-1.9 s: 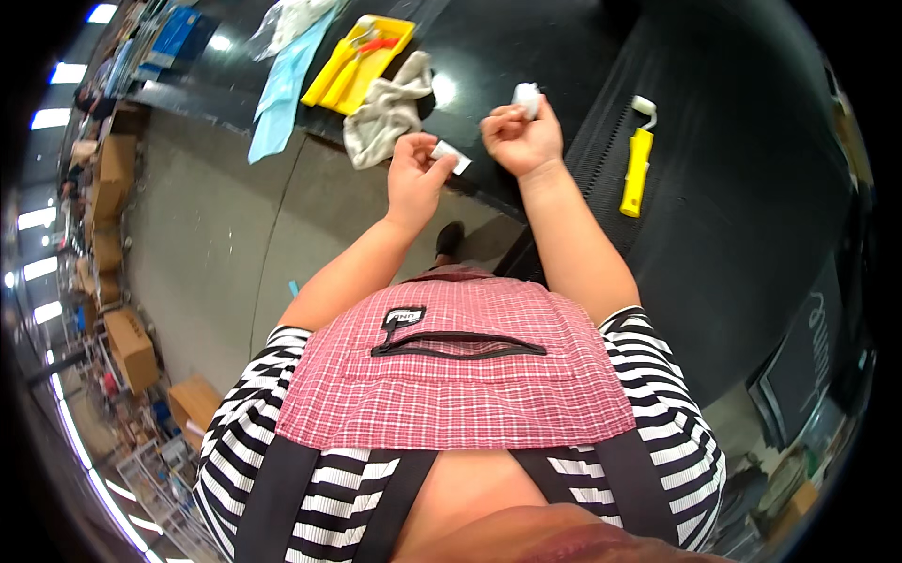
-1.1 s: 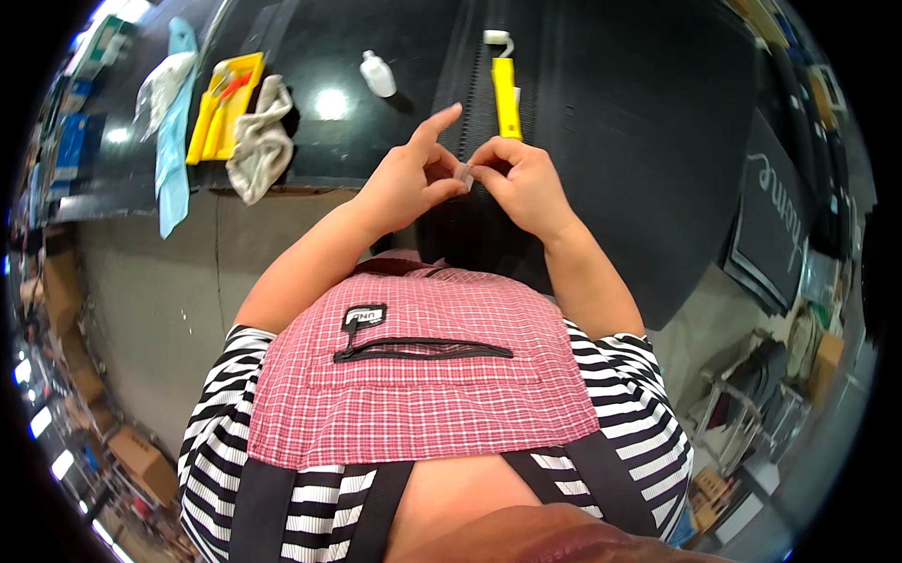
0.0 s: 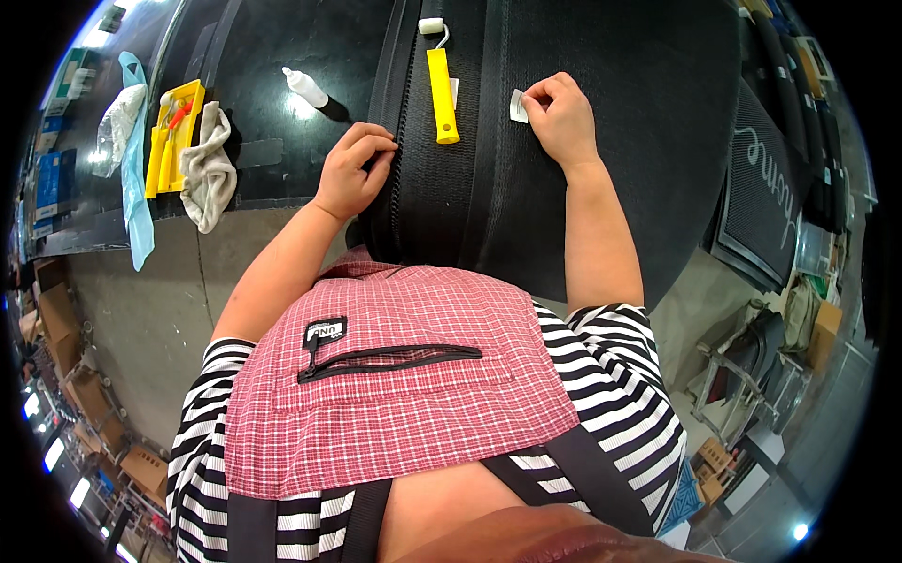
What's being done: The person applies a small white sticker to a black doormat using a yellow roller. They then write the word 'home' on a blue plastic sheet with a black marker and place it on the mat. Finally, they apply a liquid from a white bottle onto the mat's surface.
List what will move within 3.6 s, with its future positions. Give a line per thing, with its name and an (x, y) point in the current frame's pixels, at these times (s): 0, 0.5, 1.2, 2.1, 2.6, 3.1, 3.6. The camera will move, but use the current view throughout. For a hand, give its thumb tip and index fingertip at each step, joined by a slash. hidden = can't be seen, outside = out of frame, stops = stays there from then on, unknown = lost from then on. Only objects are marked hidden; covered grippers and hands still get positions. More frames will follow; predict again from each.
yellow-handled roller: (441, 83) (441, 83) (438, 74) (536, 151) (546, 159) (535, 186) (535, 171)
right hand: (529, 96)/(534, 99) (529, 93)/(533, 89) (428, 111)/(449, 61) (536, 186)/(544, 143) (549, 193)/(556, 152) (534, 227)/(542, 182) (537, 209)/(544, 167)

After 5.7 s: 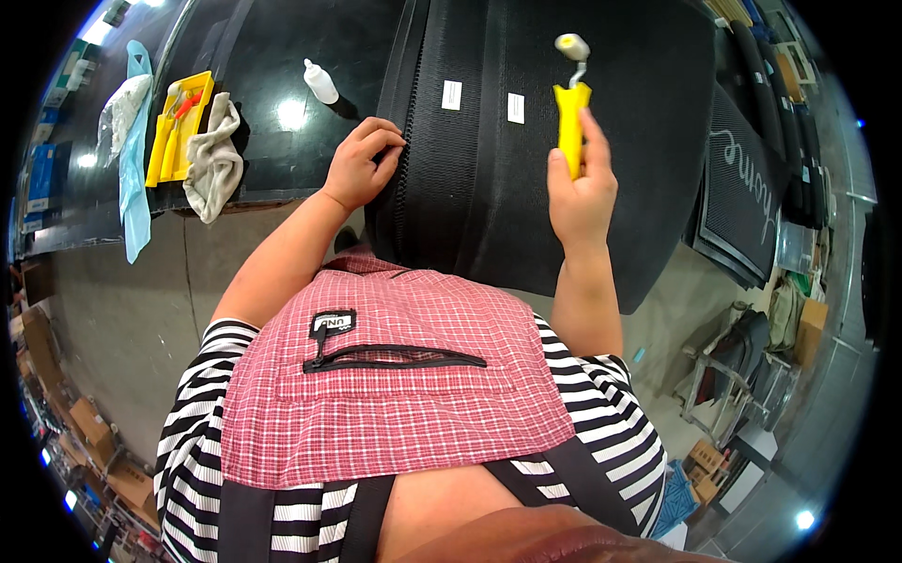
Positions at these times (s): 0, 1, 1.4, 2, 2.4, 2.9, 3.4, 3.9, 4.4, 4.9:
small white label: (516, 108) (516, 108) (516, 108) (521, 119) (524, 117) (670, 131) outside hidden hidden hidden
yellow-handled roller: (571, 113) (258, 135) stops
stack of black doormats with white labels: (548, 122) (548, 122) (564, 135) (574, 138) (569, 128) (657, 109) outside outside stops
left hand: (397, 148)/(400, 143) (320, 206)/(325, 200) (396, 216)/(411, 203) (377, 163)/(403, 174) (426, 131)/(417, 119) (465, 170)/(455, 108) unknown
right hand: (557, 153)/(582, 117) (282, 177)/(289, 138) (668, 256)/(676, 249) (670, 205)/(665, 197) (689, 194)/(683, 187) (764, 274)/(766, 252) unknown

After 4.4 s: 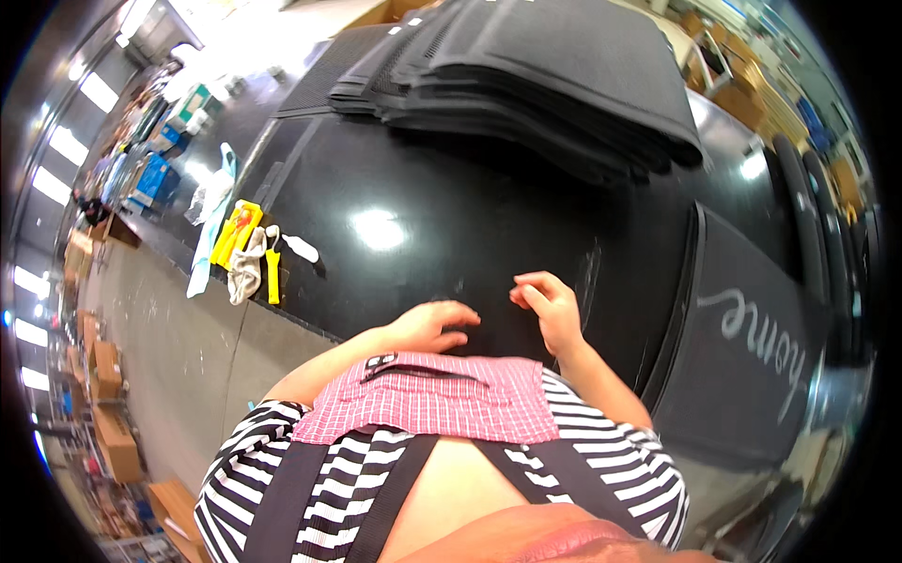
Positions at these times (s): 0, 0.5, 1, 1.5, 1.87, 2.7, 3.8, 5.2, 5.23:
black 'home' doormat: (750, 341) (750, 341) (750, 341) (747, 355) (738, 347) (593, 218) (531, 314) (555, 295) (555, 295)
black 'home' doormat: hidden hidden hidden hidden (722, 454) (722, 454) (722, 454) (740, 362) (740, 364)
left hand: (462, 339)/(476, 319) (506, 394)/(520, 388) (638, 409)/(647, 397) (659, 412)/(673, 404) (665, 408)/(675, 403) unknown
right hand: (525, 286)/(518, 280) (555, 403)/(550, 394) (714, 469)/(718, 464) (763, 430)/(760, 431) (782, 445)/(776, 437) unknown

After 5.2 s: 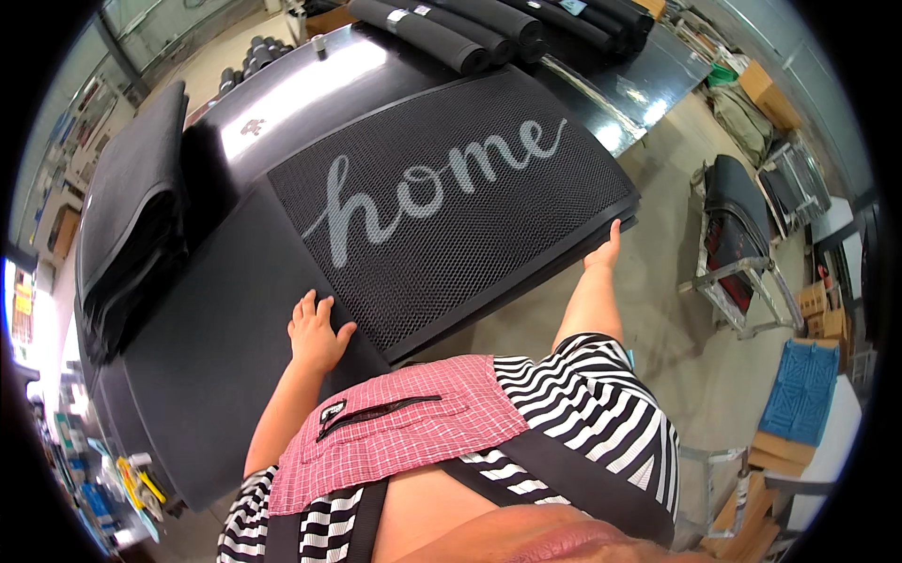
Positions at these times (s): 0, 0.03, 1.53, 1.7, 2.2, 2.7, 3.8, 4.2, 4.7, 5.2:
black 'home' doormat: (451, 204) (455, 204) (532, 146) (528, 140) (539, 139) (344, 100) (243, 388) (212, 426) (236, 379) (237, 374)
left hand: (350, 328)/(328, 299) (351, 328)/(329, 299) (439, 233)/(410, 222) (462, 254)/(429, 243) (443, 200)/(441, 191) unknown
right hand: (618, 218)/(599, 214) (620, 214)/(600, 212) (642, 179)/(647, 191) (643, 173)/(641, 185) (672, 119)/(668, 125) unknown

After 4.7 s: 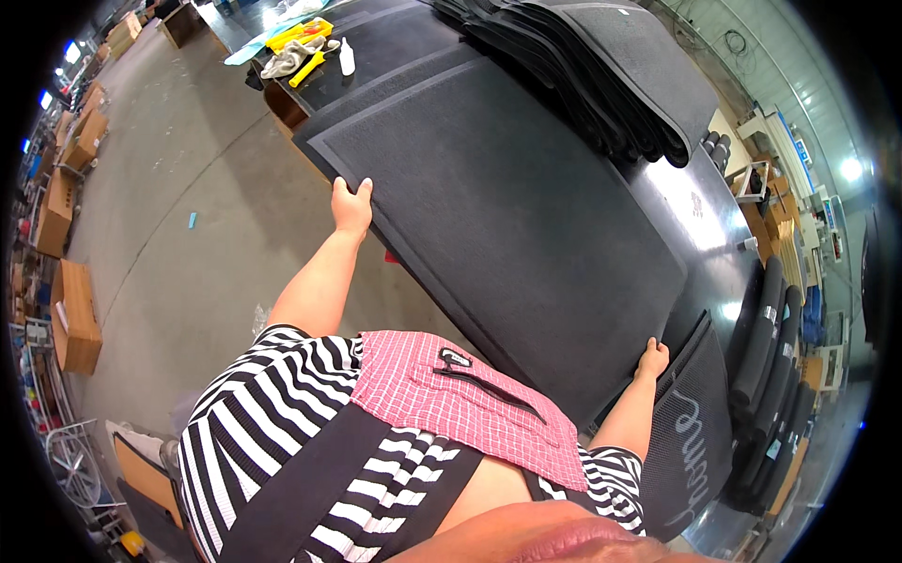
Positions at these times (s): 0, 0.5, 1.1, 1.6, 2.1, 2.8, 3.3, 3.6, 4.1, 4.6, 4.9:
black 'home' doormat: (510, 236) (510, 233) (557, 247) (552, 247) (499, 209) stops
black 'home' doormat: (685, 436) (685, 436) (685, 436) (685, 436) (650, 372) (632, 365) (601, 351) (598, 349) (600, 345) stops
left hand: (367, 179)/(358, 182) (359, 191)/(352, 195) (350, 170)/(352, 178) (388, 150)/(365, 132) (563, 301)/(566, 286) (566, 305)/(567, 306) (502, 266)/(507, 262) (479, 275)/(482, 269) stops
right hand: (653, 339)/(656, 343) (652, 339)/(653, 340) (631, 342)/(642, 346) (648, 424)/(653, 425) (624, 468)/(620, 461) (611, 474)/(603, 476) (582, 468)/(586, 471) (578, 459)/(581, 464) (582, 460)/(582, 471) (581, 463)/(580, 470) (585, 470)/(580, 473)

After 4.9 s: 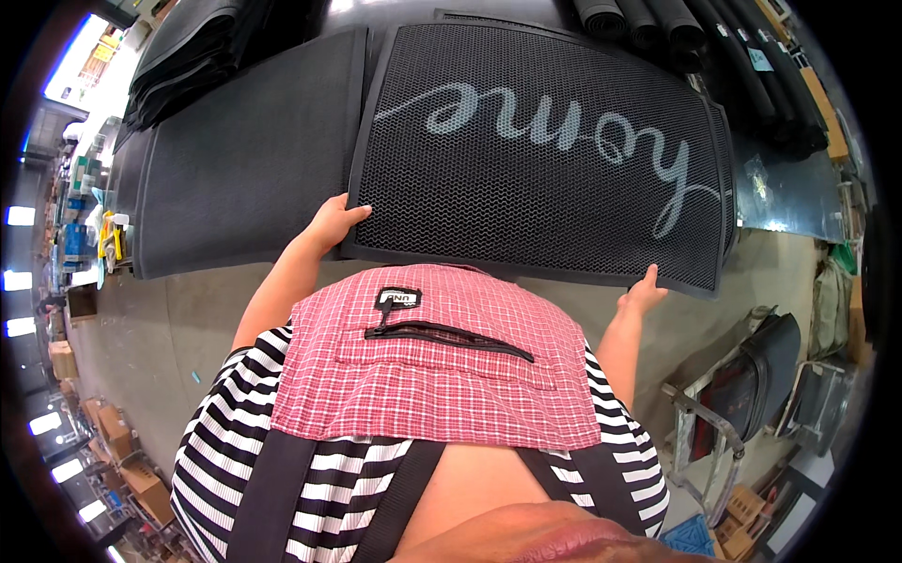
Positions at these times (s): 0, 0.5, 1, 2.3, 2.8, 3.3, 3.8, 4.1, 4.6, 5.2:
black 'home' doormat: (547, 148) (549, 145) (553, 23) (392, 28) (378, 49) (211, 39) (317, 105) (280, 164) (288, 156) (275, 160)
left hand: (369, 208)/(372, 205) (361, 175)/(372, 166) unknown
right hand: (658, 265)/(657, 272) (701, 259)/(691, 246) unknown

